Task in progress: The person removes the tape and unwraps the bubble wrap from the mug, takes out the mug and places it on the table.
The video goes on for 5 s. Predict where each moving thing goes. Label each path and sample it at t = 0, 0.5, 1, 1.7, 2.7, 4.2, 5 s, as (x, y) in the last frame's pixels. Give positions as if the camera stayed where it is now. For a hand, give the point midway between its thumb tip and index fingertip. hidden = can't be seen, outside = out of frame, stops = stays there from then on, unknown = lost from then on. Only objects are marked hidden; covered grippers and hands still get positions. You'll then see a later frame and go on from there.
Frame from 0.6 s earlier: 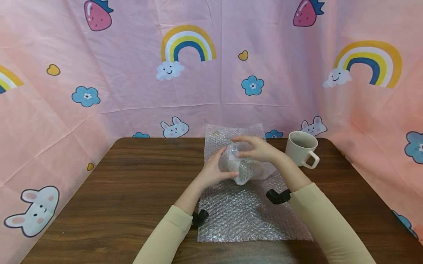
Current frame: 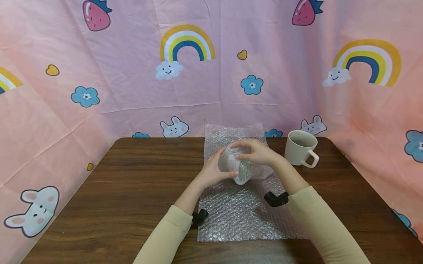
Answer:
right hand: (226, 153) (227, 156) (229, 156) (230, 156) (233, 159) (241, 152) (252, 144)

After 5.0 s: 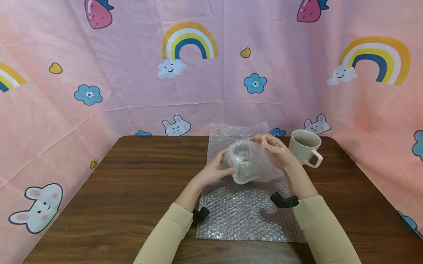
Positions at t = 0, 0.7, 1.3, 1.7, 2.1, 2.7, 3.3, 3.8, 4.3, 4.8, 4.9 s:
right hand: (254, 144) (271, 140) (274, 136) (277, 135) (283, 134) (284, 136) (276, 140) (266, 145) (250, 155) (243, 163) (242, 164)

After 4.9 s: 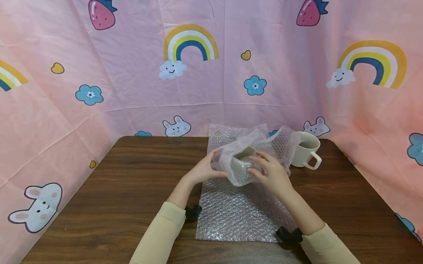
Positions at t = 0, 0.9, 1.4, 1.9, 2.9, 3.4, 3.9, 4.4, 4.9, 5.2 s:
clear bubble wrap sheet: (253, 154) (253, 155) (253, 157) (245, 162) (244, 156) stops
left hand: (218, 160) (216, 151) (214, 151) (203, 148) (215, 151) (212, 160) (211, 160) (207, 162) (204, 168) (203, 170)
right hand: (242, 164) (242, 166) (242, 167) (242, 167) (242, 167) (242, 167) (242, 166) (244, 162) (256, 153) (258, 156)

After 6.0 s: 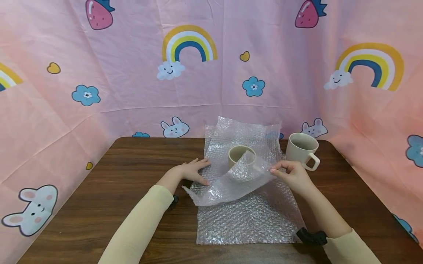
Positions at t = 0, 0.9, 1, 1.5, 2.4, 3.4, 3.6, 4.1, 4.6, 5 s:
clear bubble wrap sheet: (239, 163) (242, 170) (242, 170) (243, 173) (243, 176) (243, 180) stops
right hand: (264, 171) (276, 207) (276, 209) (277, 214) (270, 203) (268, 209) (268, 209) (267, 208) (264, 193) (260, 169)

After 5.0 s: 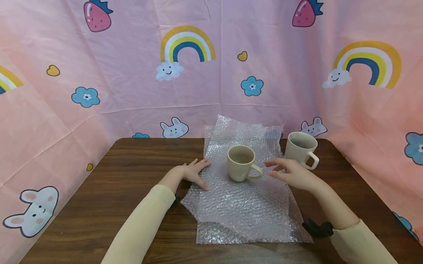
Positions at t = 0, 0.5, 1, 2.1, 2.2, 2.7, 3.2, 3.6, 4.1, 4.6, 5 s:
beige ceramic mug: (241, 164) (241, 164) (241, 164) (240, 163) (241, 163) (241, 164) (242, 164) (242, 164) (244, 162) (255, 156) (268, 151)
right hand: (259, 169) (257, 162) (254, 165) (249, 169) (250, 170) (250, 170) (251, 169) (252, 169) (257, 167) (267, 162) (281, 156)

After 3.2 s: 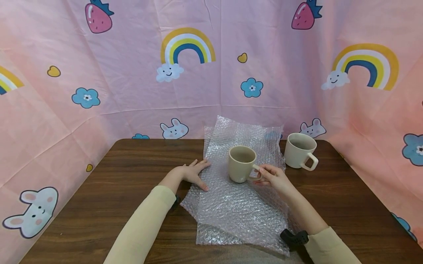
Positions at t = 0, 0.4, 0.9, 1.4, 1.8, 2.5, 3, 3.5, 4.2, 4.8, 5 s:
beige ceramic mug: (242, 164) (241, 165) (244, 163) (254, 157) (267, 152) (295, 146) (315, 142) (333, 141) (345, 144) (342, 151) (341, 153)
right hand: (251, 170) (252, 170) (256, 168) (267, 163) (281, 157) (310, 152) (328, 150) (347, 150) (354, 154) (351, 163) (348, 165)

